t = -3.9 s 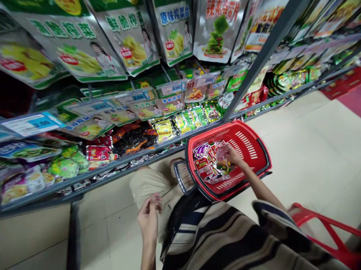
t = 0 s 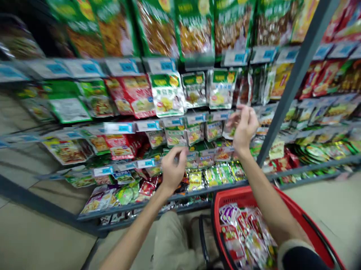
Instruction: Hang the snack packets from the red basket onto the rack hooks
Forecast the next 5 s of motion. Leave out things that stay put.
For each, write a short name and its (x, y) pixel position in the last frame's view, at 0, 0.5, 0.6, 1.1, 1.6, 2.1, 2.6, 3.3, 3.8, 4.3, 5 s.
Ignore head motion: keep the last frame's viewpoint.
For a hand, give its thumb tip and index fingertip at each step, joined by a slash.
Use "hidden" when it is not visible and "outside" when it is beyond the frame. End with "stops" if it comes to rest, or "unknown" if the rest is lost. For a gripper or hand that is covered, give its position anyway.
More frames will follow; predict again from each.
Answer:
green and white pickled vegetable packet: hidden hidden hidden (240, 218) (211, 218) (202, 126) (199, 90) (197, 90) (192, 90) (195, 89) (196, 90)
left hand: (185, 153)/(189, 153) outside outside (203, 224)/(211, 229) (203, 199)/(206, 204) (193, 126)/(187, 116) (189, 93)/(191, 82) (199, 94)/(191, 79) (194, 93)/(192, 82) (205, 100)/(201, 84) (183, 176)/(188, 172)

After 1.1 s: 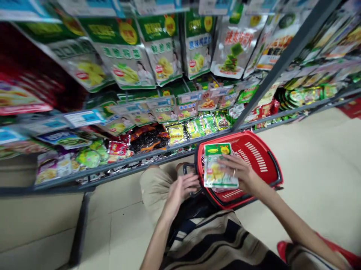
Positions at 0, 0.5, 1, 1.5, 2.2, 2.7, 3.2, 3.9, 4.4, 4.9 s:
green and white pickled vegetable packet: (220, 166) (193, 174) (166, 9) outside outside outside outside outside hidden hidden
left hand: (184, 178)/(192, 178) (182, 159)/(187, 162) outside unknown
right hand: (227, 176)/(216, 170) (198, 147)/(196, 150) outside unknown

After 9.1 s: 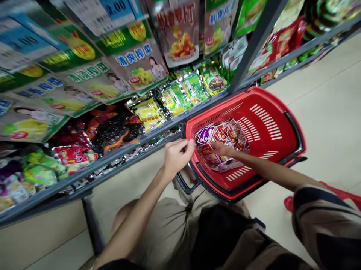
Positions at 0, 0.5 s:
left hand: (192, 143)/(192, 153) (214, 142)/(212, 141)
right hand: (210, 154)/(212, 152) (213, 140)/(206, 143)

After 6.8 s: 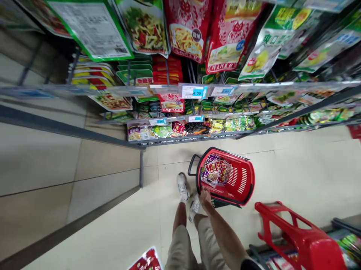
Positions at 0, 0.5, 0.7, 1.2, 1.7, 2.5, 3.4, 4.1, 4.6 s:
right hand: (200, 194)/(201, 189) (196, 202)/(199, 202) (201, 215)/(204, 213) (62, 208)/(101, 190) outside outside outside outside outside

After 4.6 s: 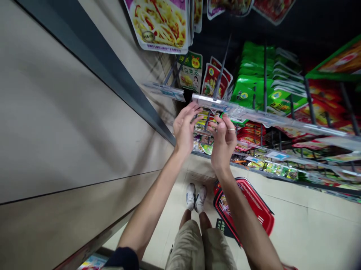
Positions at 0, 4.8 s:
left hand: (195, 107)/(197, 105) (195, 166)/(195, 159)
right hand: (223, 125)/(223, 114) (216, 186)/(211, 177)

